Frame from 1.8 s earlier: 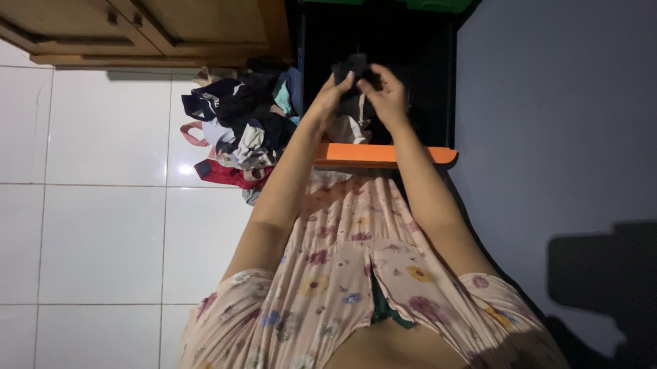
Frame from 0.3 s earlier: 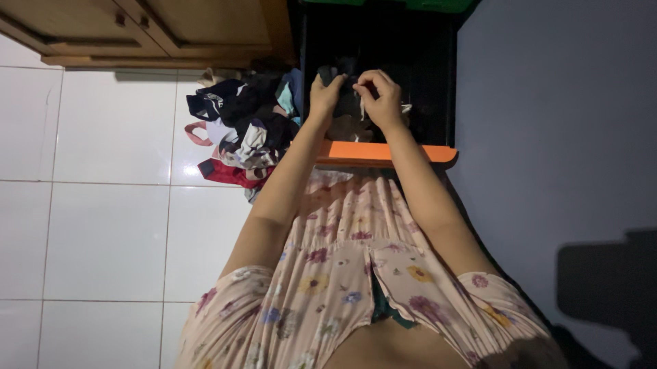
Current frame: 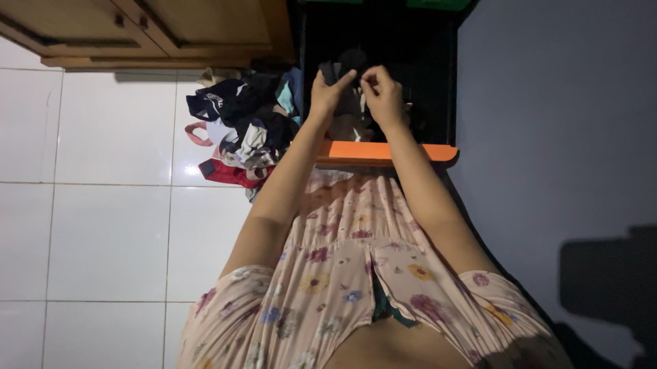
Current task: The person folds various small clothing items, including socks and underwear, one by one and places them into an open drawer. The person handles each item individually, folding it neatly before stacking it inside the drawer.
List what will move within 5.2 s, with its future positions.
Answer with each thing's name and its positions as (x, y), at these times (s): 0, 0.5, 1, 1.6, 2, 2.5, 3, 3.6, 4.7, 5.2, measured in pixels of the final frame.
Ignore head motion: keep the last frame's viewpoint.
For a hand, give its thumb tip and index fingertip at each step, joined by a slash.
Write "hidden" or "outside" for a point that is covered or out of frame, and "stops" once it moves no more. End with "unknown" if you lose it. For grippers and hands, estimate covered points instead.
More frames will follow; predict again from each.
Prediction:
dark grey sock: (344, 70) (345, 69) (358, 73) (349, 72) (342, 67) (348, 67) (355, 69) (368, 74) (388, 68) (376, 64)
left hand: (353, 74)/(342, 71) (354, 79)/(345, 69) (363, 87)/(357, 72) (358, 84)/(349, 70) (349, 79)/(340, 67) (362, 81)/(335, 63) (363, 85)/(355, 74) (359, 80)/(350, 69) (326, 68)/(331, 58) (339, 95)/(335, 80)
right hand: (361, 80)/(366, 76) (359, 83)/(363, 70) (370, 78)/(367, 72) (364, 77)/(367, 73) (370, 73)/(375, 61) (367, 78)/(375, 65) (373, 75)/(375, 68) (406, 59)/(399, 55) (462, 75)/(465, 70) (415, 53)/(416, 51)

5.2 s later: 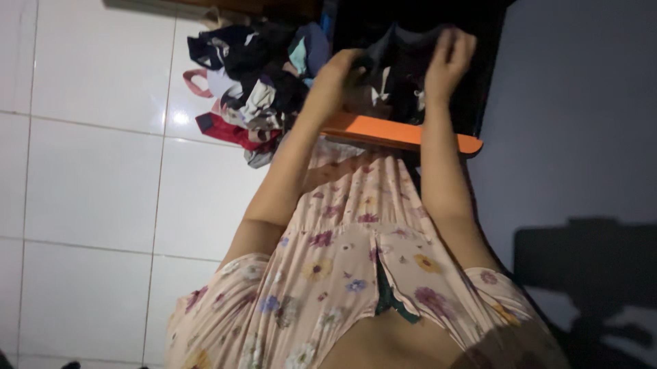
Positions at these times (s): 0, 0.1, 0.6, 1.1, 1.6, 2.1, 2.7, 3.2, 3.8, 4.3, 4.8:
dark grey sock: (406, 41) (391, 45) (386, 74) (386, 74) (386, 74) hidden hidden hidden hidden hidden hidden
white sock with purple patches: (259, 97) (259, 97) (259, 97) (255, 102) (299, 34) (388, 36) (391, 55) (384, 56) (384, 55) (376, 62) (393, 62)
left hand: (361, 70)/(359, 51) (363, 76)/(365, 55) (278, 88)/(275, 83) (269, 127)/(254, 111) (303, 52)/(284, 26) (381, 53)/(380, 26) (367, 59)/(364, 35) (368, 60)/(357, 28) (372, 63)/(364, 35) (359, 60)/(361, 33) (388, 65)/(389, 43)
right hand: (447, 35)/(447, 32) (421, 40)/(424, 37) (406, 55)/(406, 53) (407, 54)/(407, 52) (404, 49)/(405, 46) (387, 56)/(393, 41) (387, 62)/(397, 40) (379, 69)/(392, 40) (382, 65)/(399, 28) (383, 63)/(393, 27) (410, 38)/(401, 31)

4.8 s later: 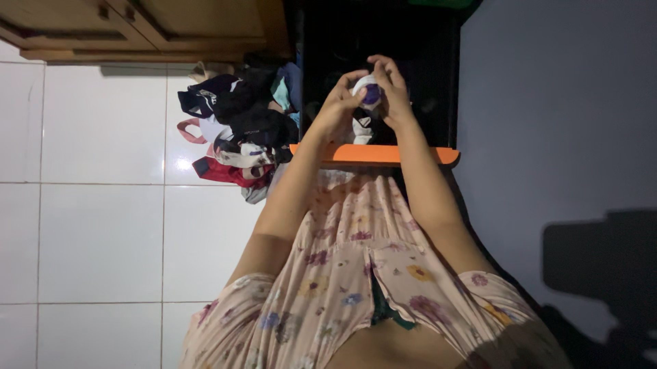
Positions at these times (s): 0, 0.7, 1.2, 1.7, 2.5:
white sock with purple patches: (366, 91) (372, 70) (390, 66) (385, 78) (360, 109)
left hand: (365, 92)/(365, 71) (347, 79)/(339, 64) (339, 71)/(342, 66) (357, 91)/(356, 83) (274, 136)/(272, 128)
right hand: (382, 65)/(373, 59) (413, 60)/(409, 57) (454, 63)/(451, 57) (412, 58)/(414, 54) (283, 126)/(279, 119)

